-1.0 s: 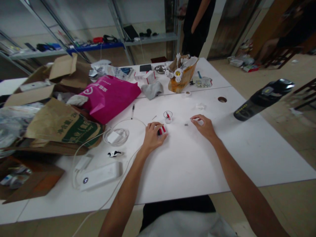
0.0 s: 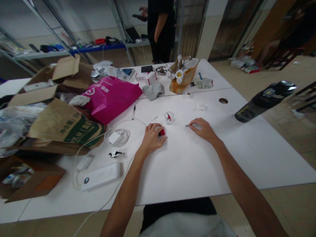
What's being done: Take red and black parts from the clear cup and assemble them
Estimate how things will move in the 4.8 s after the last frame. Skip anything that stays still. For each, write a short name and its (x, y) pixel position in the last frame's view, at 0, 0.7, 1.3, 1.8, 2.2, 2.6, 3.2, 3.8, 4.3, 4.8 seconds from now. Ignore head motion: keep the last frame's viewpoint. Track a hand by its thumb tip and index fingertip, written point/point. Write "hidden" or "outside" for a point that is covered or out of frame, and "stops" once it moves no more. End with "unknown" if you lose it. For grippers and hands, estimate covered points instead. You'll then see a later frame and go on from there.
left hand: (166, 138)/(165, 129) (165, 138)/(165, 129) (165, 139)/(165, 130) (164, 138)/(165, 130) (165, 138)/(164, 130) (165, 138)/(164, 128) (166, 135)/(163, 125) (162, 129)/(161, 123) (160, 127)/(160, 124) (160, 127)/(160, 125)
right hand: (190, 126)/(191, 126) (189, 126)/(190, 126) (189, 126)/(190, 126) (188, 126)/(189, 127) (188, 126)/(189, 126) (189, 126)/(190, 125) (198, 118)/(198, 119) (171, 108)/(171, 109) (168, 113)/(168, 112) (170, 113)/(168, 111)

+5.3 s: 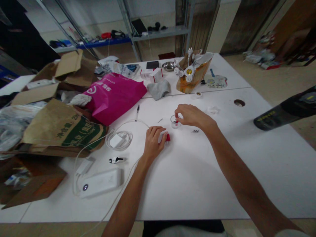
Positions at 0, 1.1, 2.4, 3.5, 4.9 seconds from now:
small red plastic part: (177, 121) (176, 122) (178, 115) (169, 135) (170, 133)
left hand: (166, 133)/(166, 131) (166, 133)/(166, 131) (166, 133)/(166, 130) (173, 137)/(172, 135) (170, 136)/(171, 132)
right hand: (178, 117)/(177, 117) (178, 120)/(177, 119) (180, 110)/(181, 110) (174, 129)/(175, 132) (177, 127)/(175, 129)

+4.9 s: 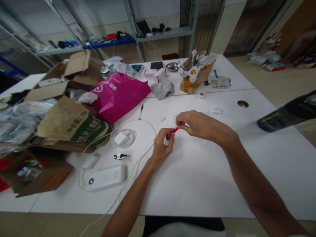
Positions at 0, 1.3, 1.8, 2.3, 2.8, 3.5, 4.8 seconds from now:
small red plastic part: (174, 131) (174, 136) (174, 136) (160, 122) (167, 126) (173, 135) (173, 136)
left hand: (173, 135)/(174, 131) (174, 138)/(176, 136) (172, 138)/(177, 135) (164, 127)/(158, 117) (173, 132)/(167, 122) (177, 143)/(175, 133) (176, 143)/(175, 134)
right hand: (181, 125)/(179, 127) (173, 133)/(171, 132) (208, 129)/(211, 124) (215, 127)/(215, 125) (208, 130)/(208, 129) (205, 131)/(206, 131) (202, 132)/(202, 131)

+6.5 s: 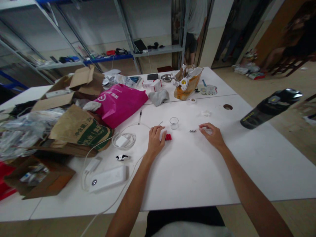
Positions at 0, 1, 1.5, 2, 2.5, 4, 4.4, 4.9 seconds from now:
small black plastic part: hidden hidden hidden hidden hidden (170, 133) (176, 137) (177, 137)
left hand: (165, 132)/(166, 128) (158, 132)/(161, 131) (161, 131)/(162, 131) (162, 131)/(162, 132) (163, 130)/(163, 132) (173, 135)/(172, 132) (178, 139)/(179, 135) (177, 139)/(180, 134)
right hand: (200, 129)/(200, 128) (209, 125)/(212, 124) (195, 122)/(196, 122) (172, 126)/(171, 124) (173, 125)/(172, 125) (172, 131)/(174, 132) (179, 136)/(180, 139) (180, 137)/(181, 140)

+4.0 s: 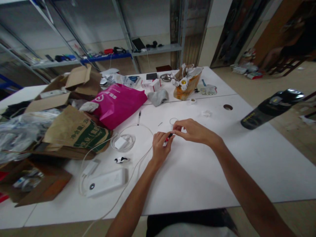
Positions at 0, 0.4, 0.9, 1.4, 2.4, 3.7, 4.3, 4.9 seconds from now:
small black plastic part: (170, 135) (176, 138) (177, 138) (179, 138) (182, 138) (162, 126) (168, 129) (173, 137)
left hand: (173, 137)/(173, 133) (179, 141)/(179, 137) (178, 141)/(180, 136) (179, 142)/(182, 135) (181, 141)/(182, 138) (164, 129)/(160, 124) (173, 135)/(167, 125) (175, 144)/(173, 134)
right hand: (173, 133)/(174, 134) (179, 137)/(181, 141) (181, 138)/(182, 142) (183, 139)/(181, 138) (184, 138)/(182, 134) (196, 128)/(196, 126) (200, 127)/(200, 127) (198, 131)/(199, 131)

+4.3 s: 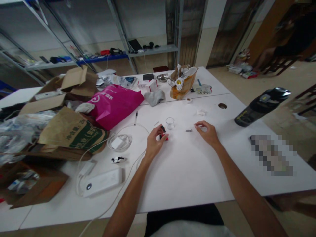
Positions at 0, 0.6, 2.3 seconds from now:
small black plastic part: (163, 128) (169, 135) (168, 136)
left hand: (168, 134)/(162, 124) (171, 142)/(169, 133) (170, 142)/(168, 132)
right hand: (195, 126)/(195, 125) (193, 130)/(194, 130) (266, 153)/(276, 151)

